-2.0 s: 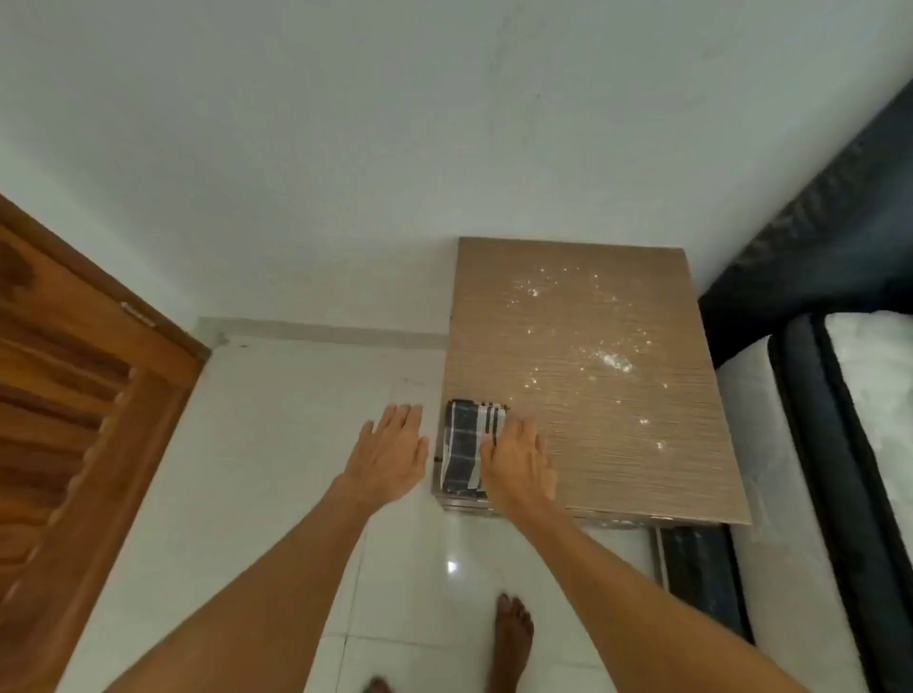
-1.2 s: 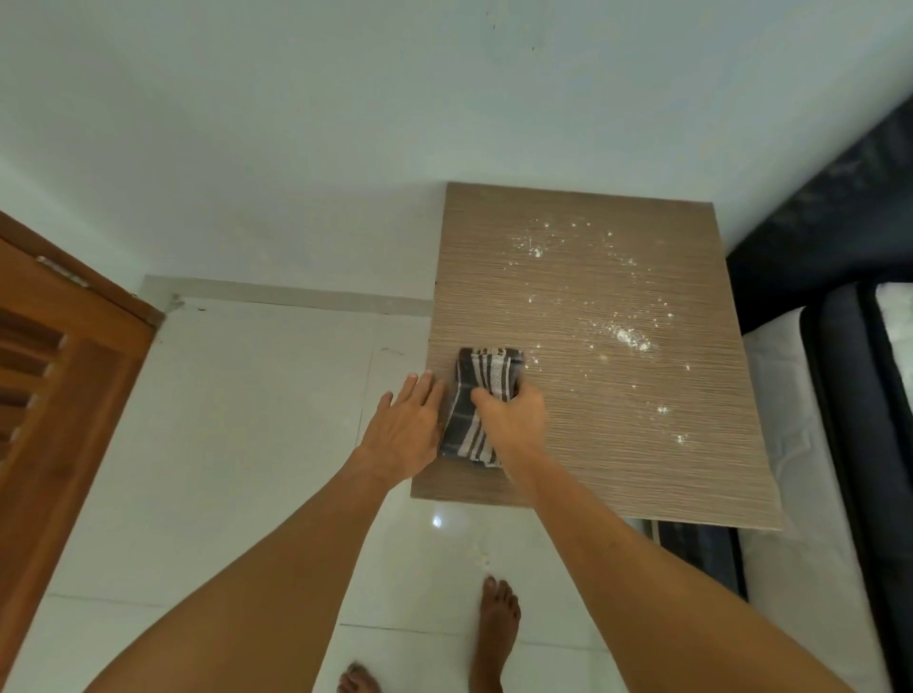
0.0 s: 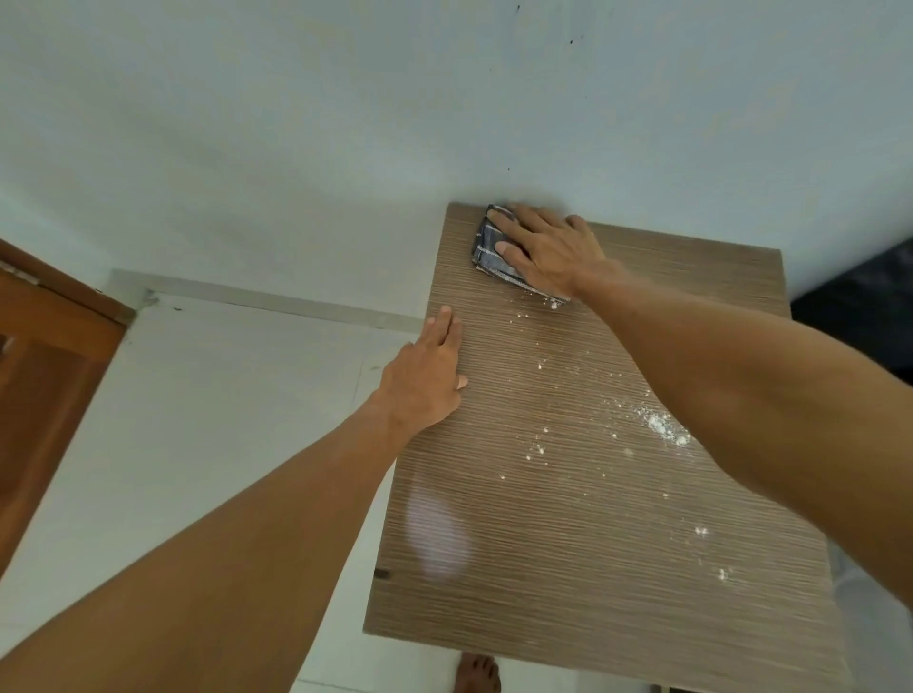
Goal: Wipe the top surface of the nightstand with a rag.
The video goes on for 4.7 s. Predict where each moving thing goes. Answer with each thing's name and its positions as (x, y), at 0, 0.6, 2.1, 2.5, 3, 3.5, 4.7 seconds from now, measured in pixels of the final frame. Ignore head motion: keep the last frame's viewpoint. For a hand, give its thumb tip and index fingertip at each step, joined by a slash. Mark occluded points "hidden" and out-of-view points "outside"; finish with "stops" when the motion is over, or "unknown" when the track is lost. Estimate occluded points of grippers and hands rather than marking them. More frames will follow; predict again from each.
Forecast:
dark plaid rag: (506, 250) (496, 318) (580, 334) (560, 235) (546, 285) (490, 231) (581, 279)
left hand: (462, 373)/(456, 310) (433, 387)/(440, 332) (515, 406)/(508, 354) (513, 395)/(503, 350) (512, 397)/(502, 353) (512, 391)/(501, 348) (521, 360)/(510, 312)
right hand: (502, 243)/(496, 212) (487, 329)/(482, 287) (588, 358)/(575, 306) (562, 251)/(551, 207) (548, 304)/(528, 273) (478, 264)/(476, 212) (577, 299)/(584, 253)

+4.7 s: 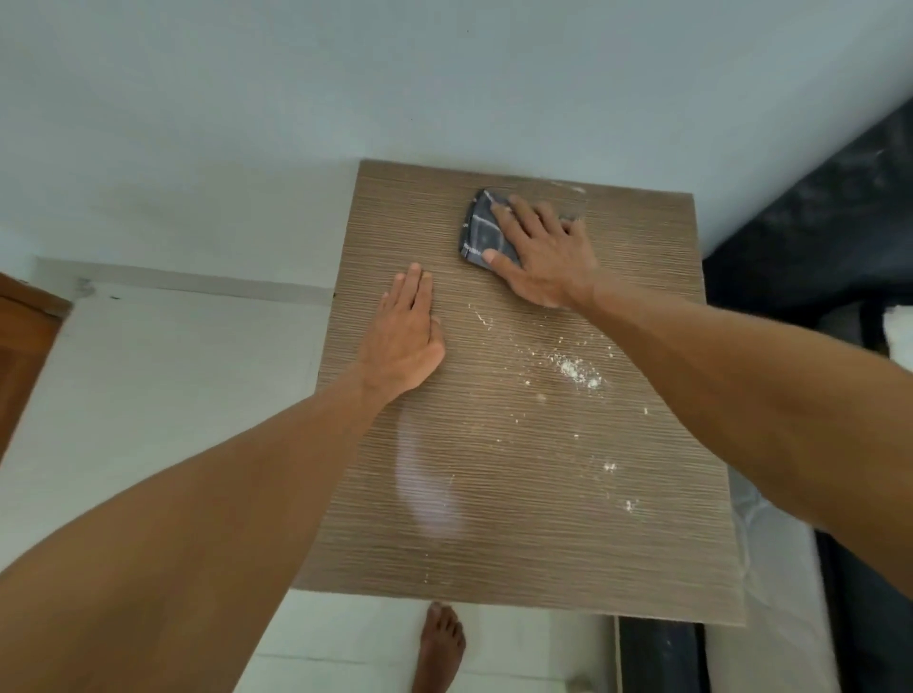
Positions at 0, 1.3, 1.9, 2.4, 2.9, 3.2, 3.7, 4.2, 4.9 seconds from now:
dark plaid rag: (492, 231) (460, 645) (592, 242) (547, 201) (545, 278) (523, 365) (465, 573) (499, 639) (638, 215)
left hand: (434, 315)/(422, 268) (422, 501)/(421, 442) (513, 358)/(509, 308) (518, 336)/(513, 284) (485, 349)/(491, 290) (463, 382)/(477, 324) (434, 421)/(458, 375) (463, 433)/(478, 386) (557, 344)/(553, 294)
right hand: (488, 251)/(498, 207) (505, 661)/(465, 618) (611, 267)/(603, 223) (553, 200)/(552, 183) (547, 286)/(546, 257) (520, 379)/(523, 328) (462, 622)/(447, 533) (549, 643)/(488, 633) (664, 237)/(648, 192)

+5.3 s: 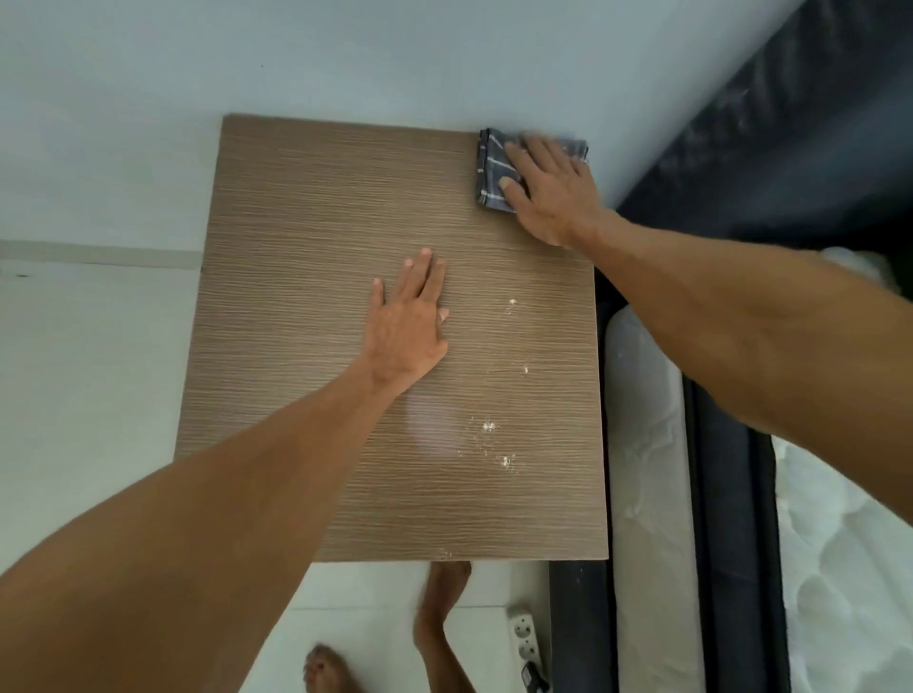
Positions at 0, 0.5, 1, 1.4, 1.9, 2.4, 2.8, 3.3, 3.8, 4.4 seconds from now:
dark plaid rag: (511, 171) (476, 320) (443, 480) (431, 547) (553, 388) (551, 165) (541, 180) (547, 353) (517, 516) (431, 603)
left hand: (440, 311)/(434, 258) (407, 343)/(411, 285) (390, 434)/(399, 373) (403, 458)/(396, 399) (489, 387)/(477, 335) (498, 343)/(484, 298) (495, 341)/(485, 298) (479, 348)/(468, 306) (452, 469)/(449, 415) (348, 614)/(360, 555)
right hand: (508, 182)/(513, 148) (465, 337)/(477, 288) (426, 502)/(437, 443) (475, 579)/(434, 533) (582, 421)/(566, 367) (569, 188)/(565, 141) (543, 200)/(552, 156) (541, 376)/(548, 325) (515, 546)/(518, 493) (444, 633)/(438, 583)

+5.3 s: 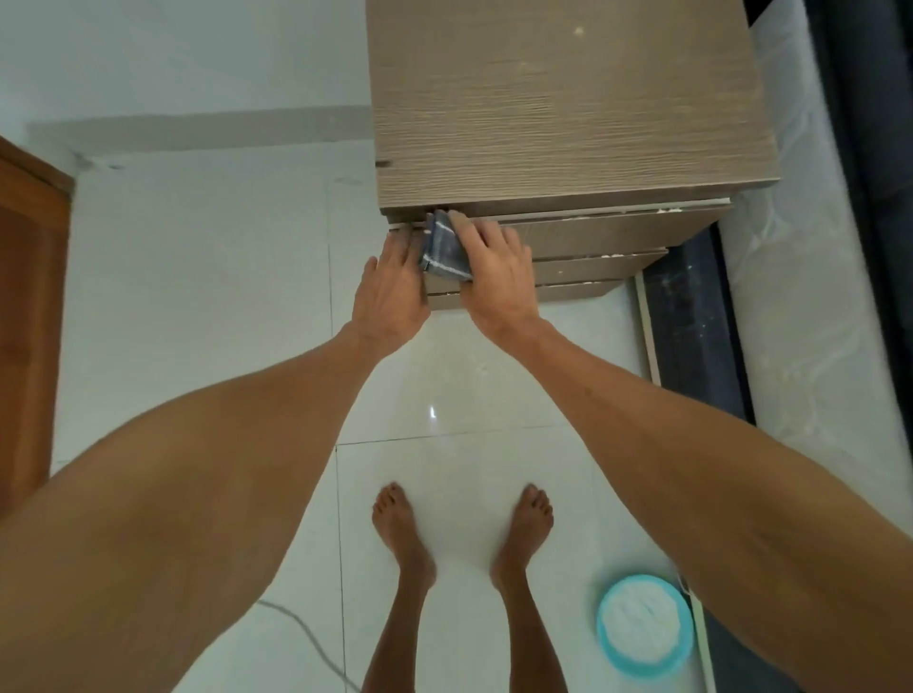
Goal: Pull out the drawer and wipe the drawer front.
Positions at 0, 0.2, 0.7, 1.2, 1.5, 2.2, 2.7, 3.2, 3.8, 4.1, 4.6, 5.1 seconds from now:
dark plaid rag: (447, 249) (443, 249) (469, 256) (563, 243) (644, 241) (718, 295) (651, 301) (637, 280) (663, 232) (645, 241) (611, 232) (437, 239)
wood-grain drawer: (556, 236) (550, 238) (565, 253) (562, 261) (574, 260) (574, 257) (559, 262) (547, 249) (528, 269) (532, 275) (532, 276) (535, 286)
left hand: (420, 284)/(425, 233) (408, 282)/(419, 228) (409, 304)/(416, 244) (474, 302)/(468, 235) (476, 309)/(467, 240) (454, 299)/(449, 237) (395, 252)/(388, 242) (398, 241)/(385, 227) (407, 239)/(391, 226) (406, 240)/(391, 229) (404, 241)/(390, 228) (383, 243)/(390, 231)
right hand: (471, 268)/(460, 211) (463, 254)/(441, 214) (493, 287)/(470, 224) (558, 283)/(573, 220) (677, 269)/(664, 213) (717, 311)/(724, 307) (645, 303)/(654, 296) (634, 290)/(644, 282) (662, 233)/(688, 231) (668, 258)/(691, 230) (600, 235)/(651, 221) (426, 254)/(456, 223)

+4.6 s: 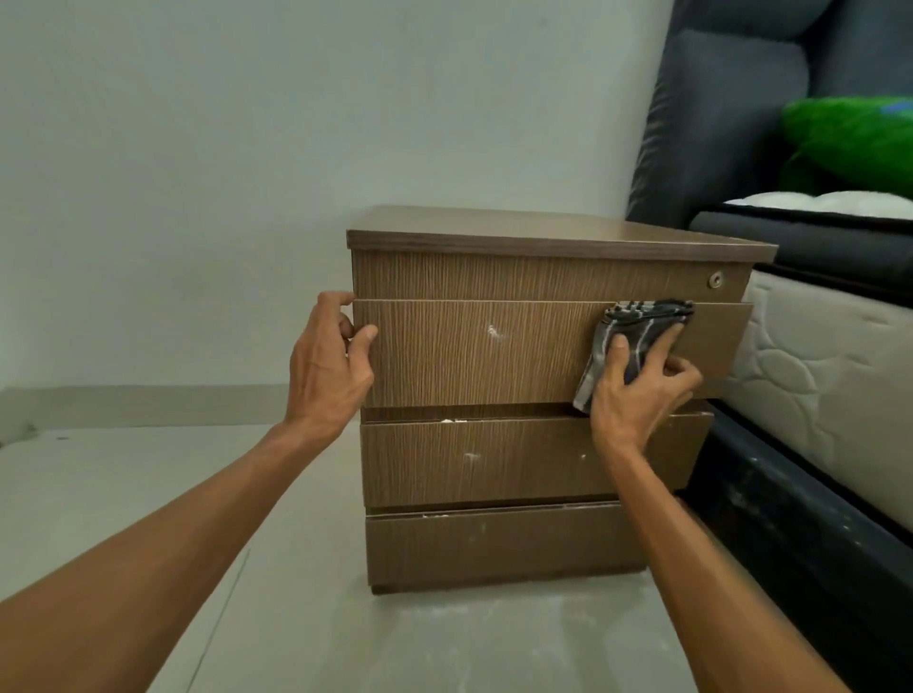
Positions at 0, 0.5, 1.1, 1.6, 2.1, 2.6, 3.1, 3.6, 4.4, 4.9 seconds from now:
dark plaid rag: (628, 343) (411, 322) (401, 393) (497, 351) (704, 342) (641, 373) (480, 390) (402, 440) (618, 437) (668, 431)
wood-grain drawer: (542, 353) (549, 355) (565, 356) (560, 355) stops
wood-grain drawer: (531, 460) (531, 460) (531, 460) (531, 460) (531, 460) (526, 460) (552, 466) (547, 464) (525, 465) (527, 466)
left hand: (370, 327)/(354, 298) (342, 311)/(354, 299) (355, 325)/(367, 294) (432, 392)/(447, 310) (434, 391)/(445, 311) (381, 443)/(376, 427) (370, 440)/(369, 435) (382, 448)/(372, 436) (440, 453)/(445, 430) (438, 453)/(443, 431)
right hand: (616, 337)/(668, 325) (396, 352)/(437, 295) (412, 431)/(396, 371) (499, 385)/(500, 324) (680, 369)/(740, 332) (632, 399)/(675, 348) (491, 430)/(502, 358) (397, 466)/(412, 413) (617, 441)/(622, 409) (682, 455)/(672, 411)

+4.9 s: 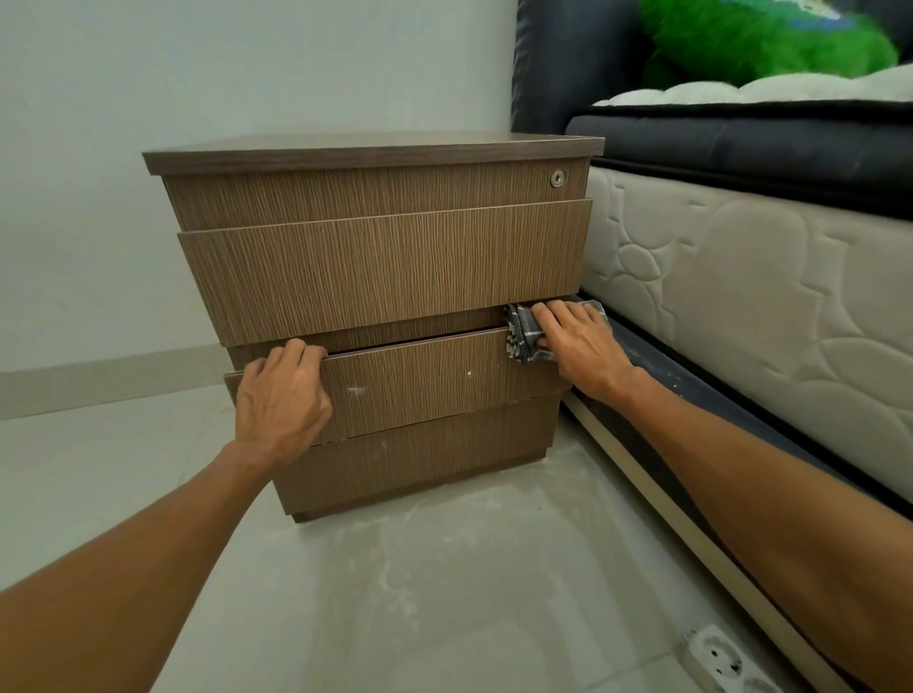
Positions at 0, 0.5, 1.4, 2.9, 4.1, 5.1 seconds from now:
dark plaid rag: (534, 330) (540, 326) (583, 381) (534, 396) (377, 356) (314, 498)
left hand: (309, 380)/(316, 360) (310, 380)/(316, 362) (305, 383)/(316, 361) (237, 378)/(220, 373) (243, 371)/(226, 362) (248, 478)/(261, 444)
right hand: (546, 349)/(536, 312) (517, 347)/(545, 314) (583, 365)/(599, 365) (540, 353)/(546, 362) (370, 356)/(410, 338) (324, 512)/(313, 473)

